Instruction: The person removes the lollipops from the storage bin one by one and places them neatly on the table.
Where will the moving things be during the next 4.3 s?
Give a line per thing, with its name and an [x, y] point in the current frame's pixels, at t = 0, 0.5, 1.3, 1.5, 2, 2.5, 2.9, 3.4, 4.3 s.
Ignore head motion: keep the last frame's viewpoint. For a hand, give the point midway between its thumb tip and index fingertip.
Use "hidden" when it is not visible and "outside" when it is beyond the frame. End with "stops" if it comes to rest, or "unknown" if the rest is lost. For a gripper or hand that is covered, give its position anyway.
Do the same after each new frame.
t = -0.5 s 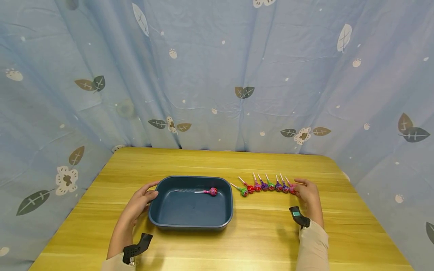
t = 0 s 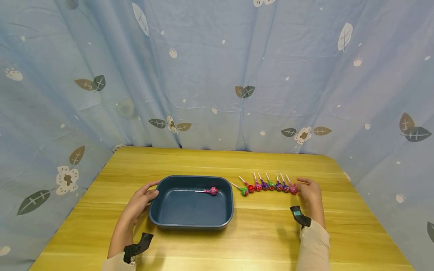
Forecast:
pink lollipop: [212, 191] [212, 191] [212, 191] [212, 191] [212, 191] [212, 191] [212, 191] [211, 193] [210, 201]
right hand: [296, 183] [294, 179] [255, 178] [244, 177] [221, 175] [212, 179] [210, 180] [210, 184] [207, 193]

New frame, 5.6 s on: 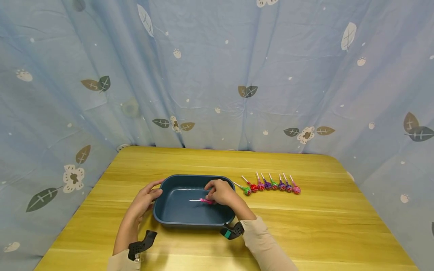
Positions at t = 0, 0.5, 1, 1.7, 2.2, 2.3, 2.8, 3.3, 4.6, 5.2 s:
pink lollipop: [207, 201] [208, 201] [216, 201] [232, 200] [248, 198] [253, 196] [271, 192] [277, 191] [300, 186] [304, 189]
right hand: [204, 195] [204, 194] [212, 193] [229, 192] [246, 190] [250, 189] [269, 185] [277, 185] [301, 183] [305, 187]

